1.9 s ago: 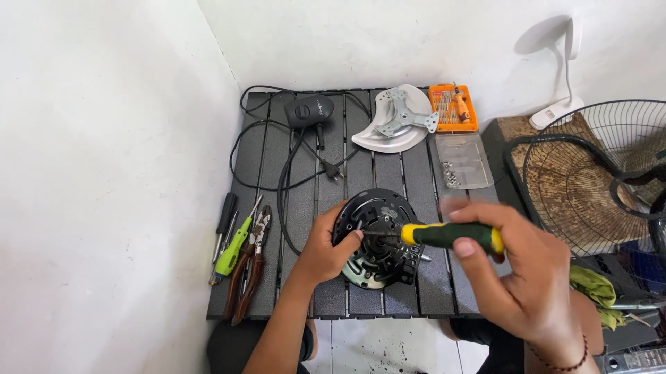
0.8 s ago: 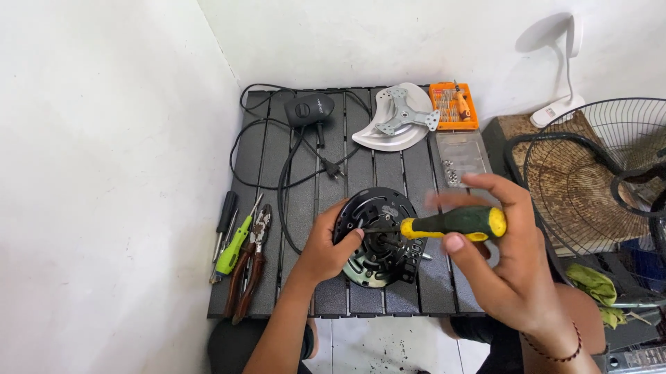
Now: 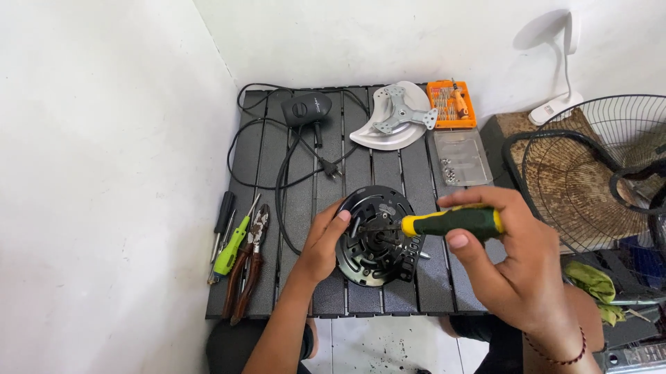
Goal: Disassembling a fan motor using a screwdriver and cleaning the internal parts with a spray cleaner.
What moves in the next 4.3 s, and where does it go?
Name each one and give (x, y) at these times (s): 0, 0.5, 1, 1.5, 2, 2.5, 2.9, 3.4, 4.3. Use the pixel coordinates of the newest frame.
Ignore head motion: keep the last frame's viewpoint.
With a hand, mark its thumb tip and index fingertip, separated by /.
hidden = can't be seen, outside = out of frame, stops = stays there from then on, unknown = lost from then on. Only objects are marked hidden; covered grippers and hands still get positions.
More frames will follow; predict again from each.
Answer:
green and yellow screwdriver: (441, 223) (441, 229) (441, 230) (440, 238) (441, 239) (442, 243) (449, 239) (445, 222) (442, 238)
left hand: (349, 210)/(373, 201) (349, 211)/(373, 203) (351, 211)/(373, 205) (350, 211)/(372, 205) (350, 211)/(372, 204) (356, 219)/(371, 211) (356, 219)/(369, 214) (357, 219)/(370, 216) (362, 224)/(373, 216)
right hand: (455, 227)/(459, 205) (447, 237)/(466, 215) (459, 243)/(464, 196) (449, 249)/(452, 219) (452, 254)/(464, 209) (456, 247)/(451, 207) (472, 226)/(482, 197) (463, 237)/(460, 199) (448, 238)/(442, 208)

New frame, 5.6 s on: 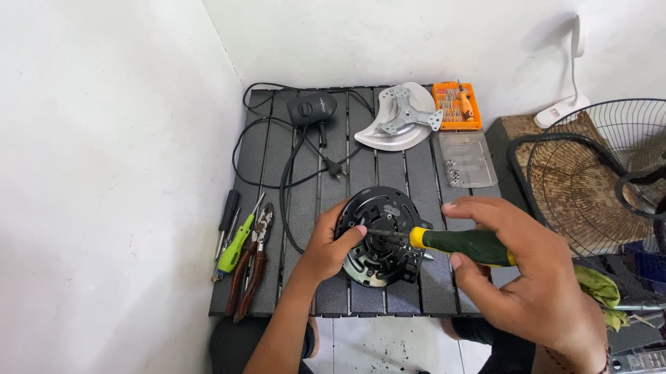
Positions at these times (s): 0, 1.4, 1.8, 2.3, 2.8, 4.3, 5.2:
green and yellow screwdriver: (450, 242) (443, 207) (442, 210) (441, 224) (449, 228) (446, 229) (451, 231)
left hand: (366, 224)/(379, 211) (371, 241)/(379, 205) (373, 234)/(373, 229) stops
right hand: (456, 251)/(451, 210) (465, 215)/(507, 172) (476, 219)/(500, 183) (471, 230)/(481, 205) (470, 230)/(476, 200) (469, 225)/(471, 209) (460, 226)/(466, 197)

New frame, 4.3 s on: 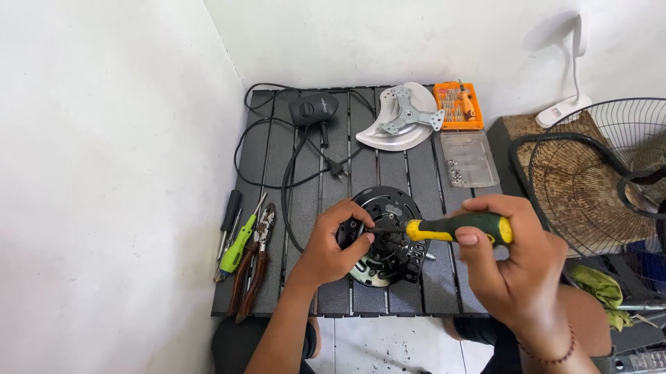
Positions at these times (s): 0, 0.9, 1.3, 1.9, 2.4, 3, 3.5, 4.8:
right hand: (470, 225)/(472, 208) (461, 226)/(467, 197) (463, 215)/(467, 195) (456, 231)/(463, 206) (460, 230)/(472, 198) (465, 215)/(475, 193) (473, 218)/(476, 194) (476, 241)/(475, 208)

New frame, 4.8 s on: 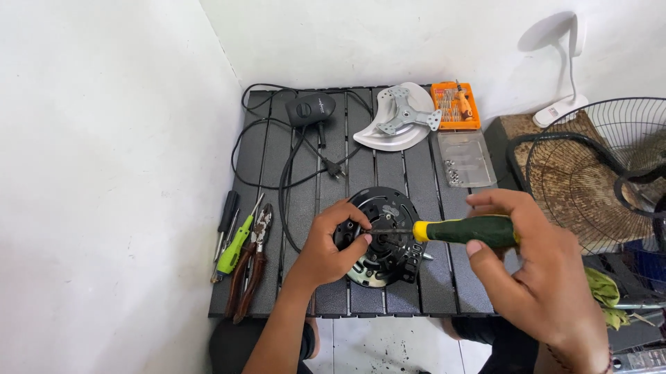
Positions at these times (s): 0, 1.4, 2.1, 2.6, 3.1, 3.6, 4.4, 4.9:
green and yellow screwdriver: (453, 231) (493, 193) (435, 225) (335, 185) (347, 184) (340, 182) (334, 179) (339, 181)
left hand: (369, 234)/(368, 231) (371, 229)/(375, 226) (415, 253)/(401, 255) (388, 241)/(388, 240) (391, 256)/(380, 258) (376, 245)/(378, 247) (366, 234)/(364, 245) (366, 235)/(363, 247)
right hand: (473, 240)/(472, 208) (514, 184)/(557, 163) (447, 237)/(484, 189) (397, 248)/(395, 242) (391, 253)/(387, 250) (389, 248)/(388, 247) (469, 151)/(472, 157) (460, 160)/(467, 168)

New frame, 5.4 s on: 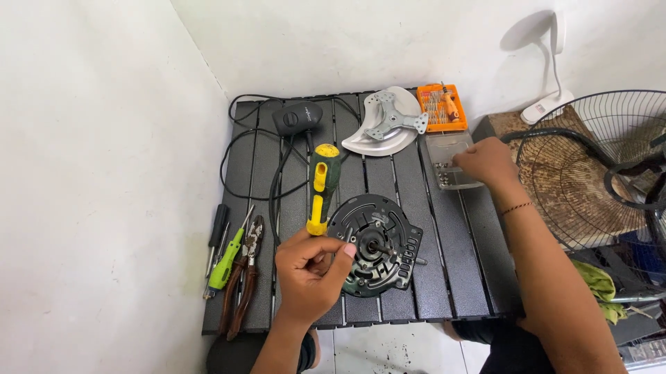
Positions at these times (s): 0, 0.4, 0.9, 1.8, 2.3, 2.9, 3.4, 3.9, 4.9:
green and yellow screwdriver: (323, 194) (324, 194) (397, 239) (464, 229) (455, 222) (453, 221) (429, 250) (437, 246) (436, 223)
round black fan motor: (373, 245) (373, 245) (373, 245) (368, 247) (361, 246) (357, 242) (355, 241) stops
left hand: (352, 246)/(350, 258) (353, 248)/(352, 257) (390, 278)/(389, 276) (354, 229)/(352, 202) (345, 227)/(340, 199) (339, 225)/(334, 197) stops
right hand: (454, 160)/(461, 171) (453, 152)/(454, 167) (387, 260)/(385, 222) (463, 233)/(506, 199) (456, 227)/(502, 186) (454, 224)/(501, 186) (421, 261)/(438, 233) (438, 259)/(451, 240) (455, 223)/(470, 188)

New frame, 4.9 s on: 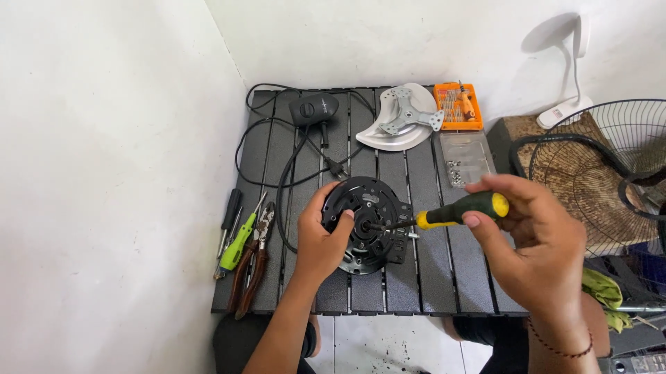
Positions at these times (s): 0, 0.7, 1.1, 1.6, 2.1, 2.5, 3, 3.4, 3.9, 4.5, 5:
green and yellow screwdriver: (451, 214) (447, 204) (455, 211) (456, 226) (456, 217) (454, 225) (455, 223) (456, 219) (457, 212) (455, 222) (457, 226)
left hand: (348, 211)/(345, 185) (349, 211)/(347, 184) (386, 233)/(381, 221) (381, 232)/(379, 229) (379, 232)/(377, 225) stops
right hand: (470, 215)/(487, 181) (472, 198)/(498, 175) (480, 201)/(489, 178) (477, 229)/(470, 201) (466, 221)/(487, 192) (453, 220)/(471, 192) (469, 217)/(472, 210) (453, 218)/(477, 185) (464, 209)/(487, 173) (463, 211)/(468, 175) (474, 216)/(480, 168)

